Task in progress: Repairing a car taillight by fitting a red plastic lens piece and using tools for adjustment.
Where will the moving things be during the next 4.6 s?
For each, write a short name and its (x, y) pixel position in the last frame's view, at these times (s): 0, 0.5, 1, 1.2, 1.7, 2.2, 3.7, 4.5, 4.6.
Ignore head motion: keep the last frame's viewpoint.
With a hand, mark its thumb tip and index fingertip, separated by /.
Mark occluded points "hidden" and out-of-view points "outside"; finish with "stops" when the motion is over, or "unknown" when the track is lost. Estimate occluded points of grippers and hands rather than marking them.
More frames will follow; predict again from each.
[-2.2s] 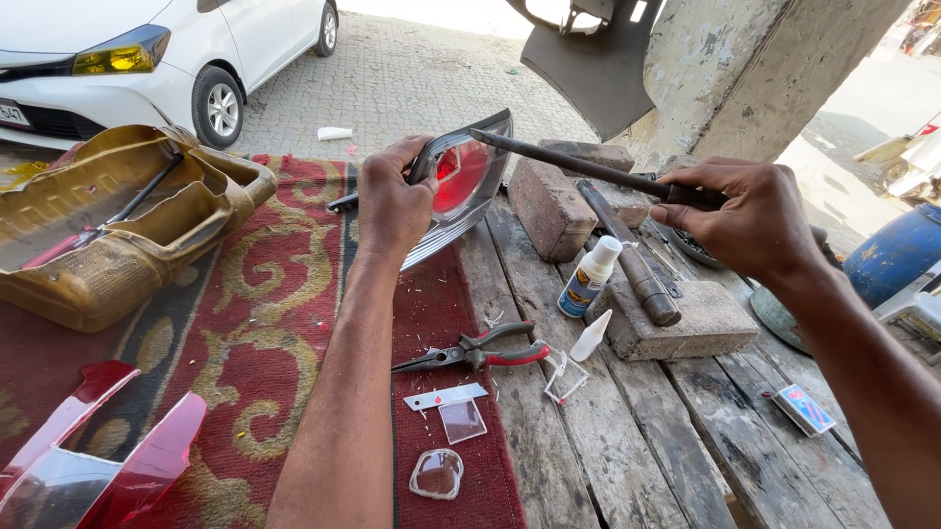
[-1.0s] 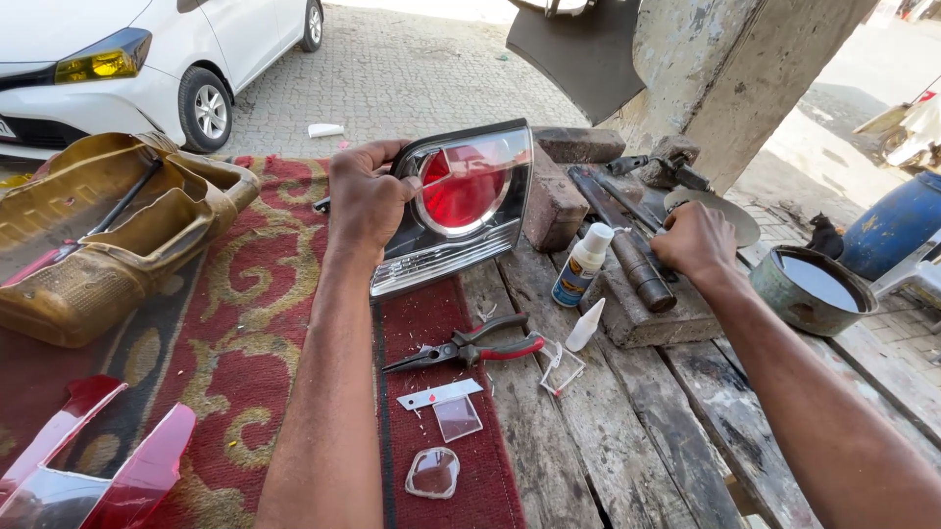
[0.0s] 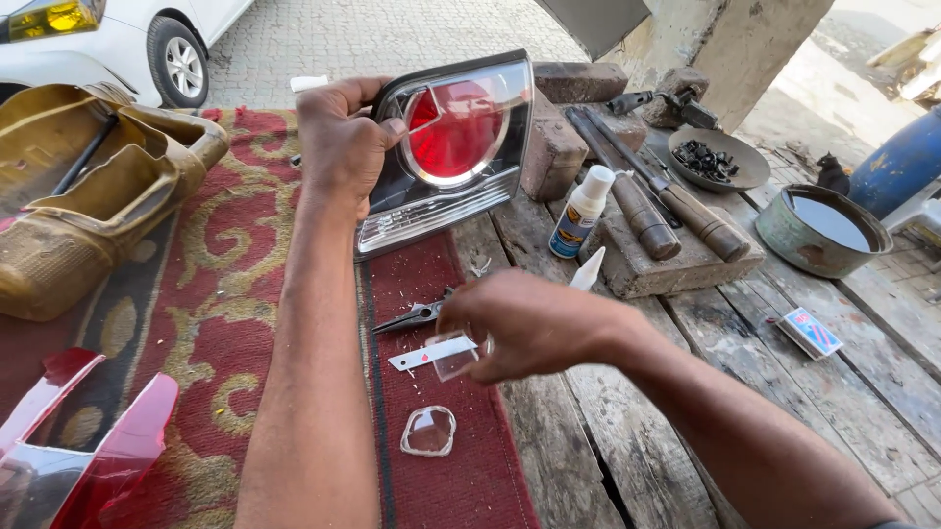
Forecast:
car taillight: (444, 150) (429, 166) (417, 175) (414, 177) (415, 176) (417, 175) (430, 172) stops
clear square plastic lens piece: (454, 356) (453, 103) (422, 117) stops
left hand: (404, 130)/(404, 83) (404, 141)/(398, 91) (392, 140)/(406, 95) (393, 141)/(406, 92) (395, 138)/(406, 92) (403, 141)/(408, 94) (422, 127)/(402, 97) stops
right hand: (464, 379)/(433, 335) (460, 133)/(446, 77) (429, 133)/(411, 83) (425, 137)/(406, 84) (417, 133)/(399, 88) (415, 133)/(401, 89) (432, 144)/(415, 79) (431, 139)/(412, 82) (443, 146)/(417, 74)

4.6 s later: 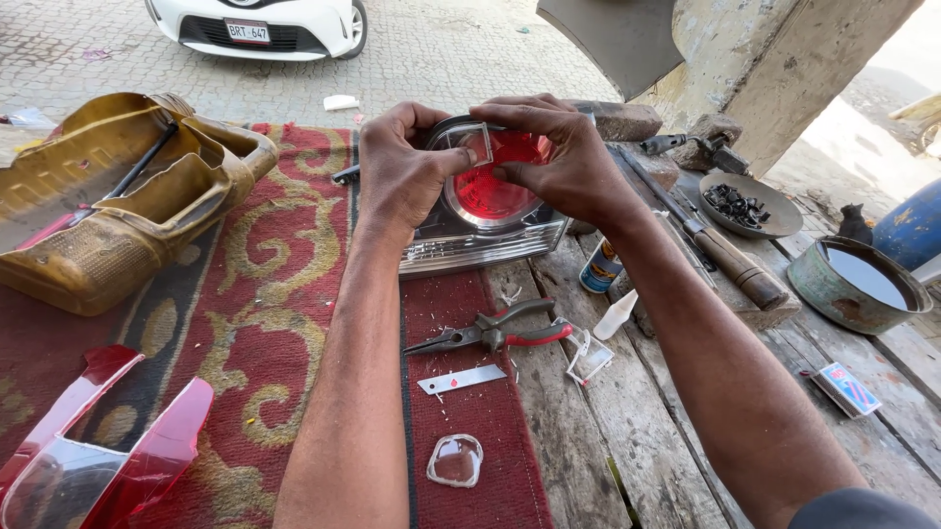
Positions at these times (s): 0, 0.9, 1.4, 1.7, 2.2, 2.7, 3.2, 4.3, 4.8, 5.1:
right hand: (492, 176)/(476, 108) (481, 161)/(476, 112) (482, 149)/(476, 110) (482, 146)/(485, 100) (489, 149)/(489, 105) (488, 147)/(486, 109) (486, 150)/(485, 116) (482, 152)/(483, 118) (484, 151)/(484, 115) (484, 174)/(492, 107)

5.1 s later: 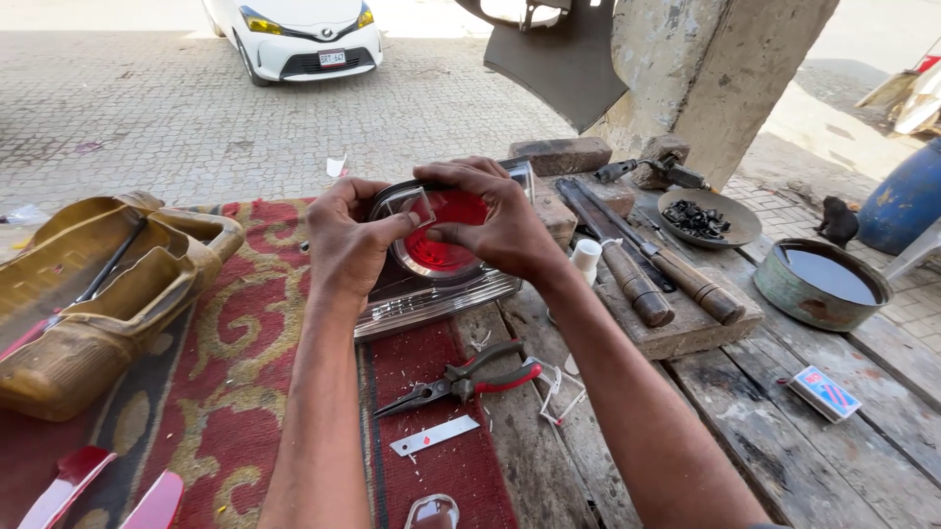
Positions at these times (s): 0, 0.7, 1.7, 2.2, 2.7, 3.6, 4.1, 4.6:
left hand: (422, 216)/(398, 190) (417, 213)/(398, 187) (428, 214)/(396, 189) (420, 216)/(396, 192) (423, 208)/(399, 189) (421, 207)/(397, 189) (421, 208)/(398, 190) (402, 210)/(398, 186)
right hand: (425, 234)/(421, 174) (421, 227)/(413, 181) (422, 228)/(414, 183) (423, 228)/(415, 184) (423, 227)/(421, 169) (452, 231)/(421, 149) (423, 207)/(422, 156) (419, 206)/(419, 158)

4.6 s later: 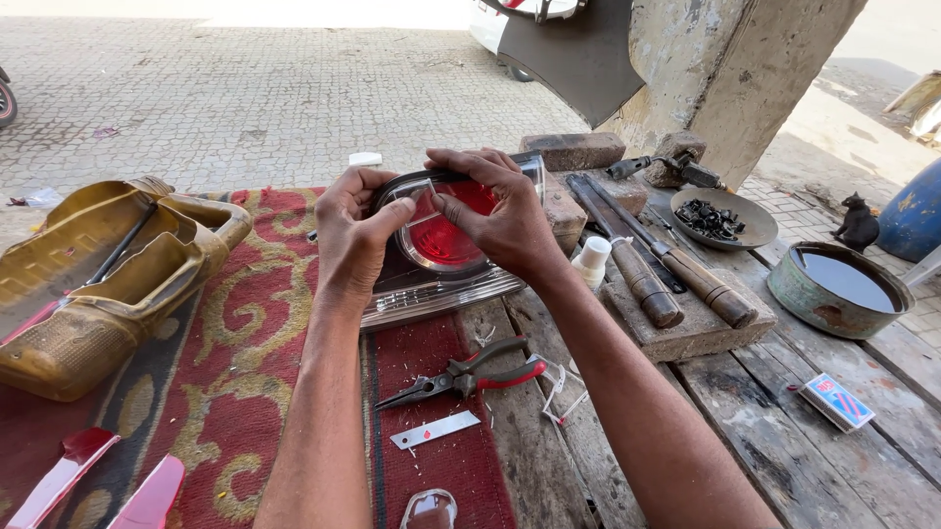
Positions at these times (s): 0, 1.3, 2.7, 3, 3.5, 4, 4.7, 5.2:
car taillight: (441, 245) (443, 245) (442, 248) (442, 249) (441, 246) (396, 192) (442, 168) (461, 178)
clear square plastic lens piece: (418, 204) (420, 204) (422, 202) (423, 202) (448, 174) (452, 329) stops
left hand: (410, 202)/(407, 177) (421, 205)/(406, 180) (426, 208)/(413, 185) (425, 208)/(413, 183) (439, 213)/(413, 185) (321, 192)/(305, 198) (402, 220)/(411, 261) (324, 188)/(322, 203)
right hand: (427, 198)/(429, 149) (429, 221)/(422, 176) (432, 219)/(424, 175) (430, 218)/(421, 173) (461, 192)/(451, 146) (443, 312)/(428, 297) (439, 185)/(468, 134) (465, 188)/(478, 140)

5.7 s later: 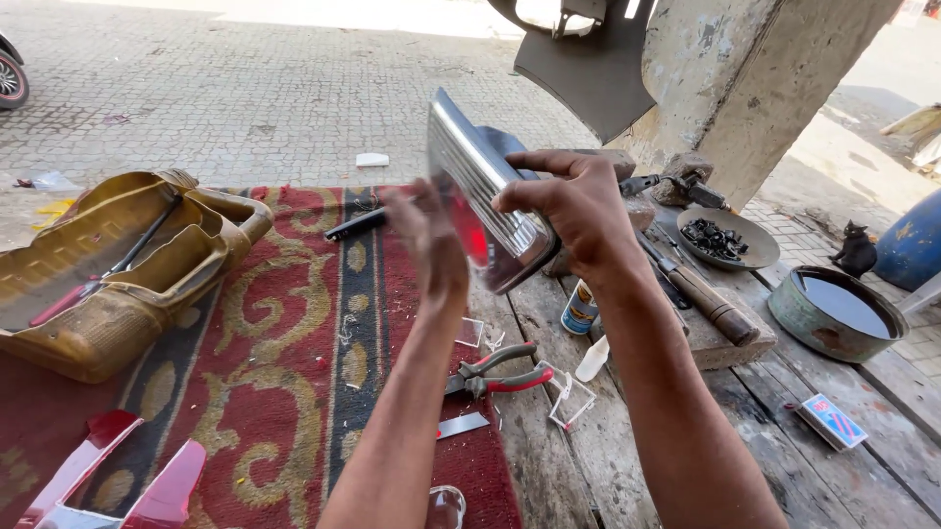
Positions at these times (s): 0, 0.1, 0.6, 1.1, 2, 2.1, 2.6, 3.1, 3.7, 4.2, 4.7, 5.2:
car taillight: (485, 194) (488, 200) (487, 203) (513, 198) (484, 211) (481, 221) (492, 256) (487, 232) (473, 268) (471, 272) (468, 276) (463, 274)
left hand: (412, 179)/(387, 180) (404, 178)/(357, 181) (392, 182)/(353, 176) (418, 184)/(393, 223) (495, 172)/(458, 148) (497, 190)/(459, 160) (511, 240)/(504, 187) (433, 159)/(411, 163) (462, 192)/(435, 200) (481, 212)/(457, 213) (446, 180)/(445, 197) (423, 195)/(440, 190)
right hand: (486, 205)/(492, 156) (480, 208)/(487, 162) (495, 207)/(495, 160) (573, 185)/(557, 146) (547, 154)/(558, 142) (549, 172)/(594, 131) (550, 203)/(530, 160) (554, 160)/(552, 158) (552, 164)/(548, 167) (533, 185)/(535, 180) (509, 219)/(518, 185) (507, 217)/(514, 185)

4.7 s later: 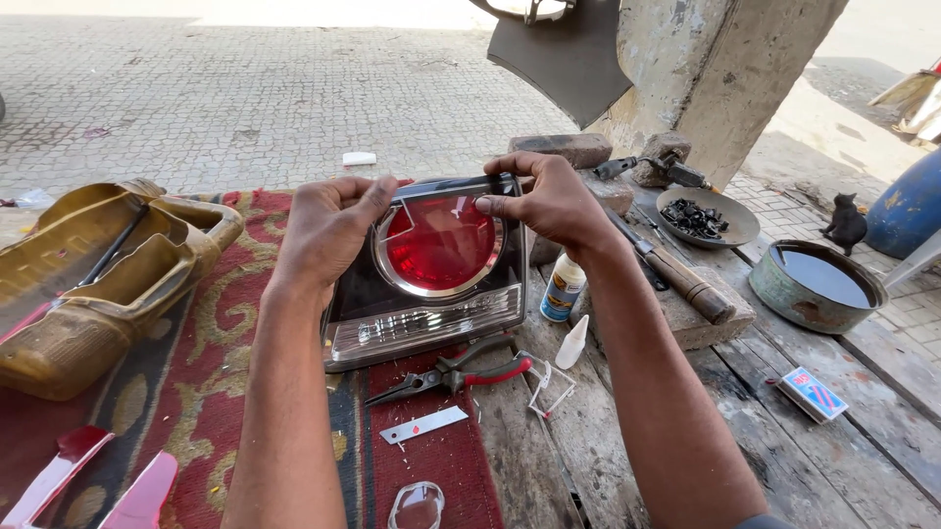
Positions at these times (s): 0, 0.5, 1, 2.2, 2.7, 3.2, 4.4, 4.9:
left hand: (402, 174)/(404, 192) (382, 191)/(401, 184) (387, 172)/(407, 178) (433, 219)/(413, 203) (410, 221)/(407, 195) (378, 211)/(397, 183) (352, 149)/(397, 185) (363, 142)/(402, 182)
right hand: (472, 210)/(481, 175) (471, 209)/(478, 176) (431, 212)/(428, 204) (431, 216)/(439, 181) (430, 214)/(438, 178) (433, 215)/(439, 180) (392, 221)/(378, 211) (387, 221)/(393, 220)

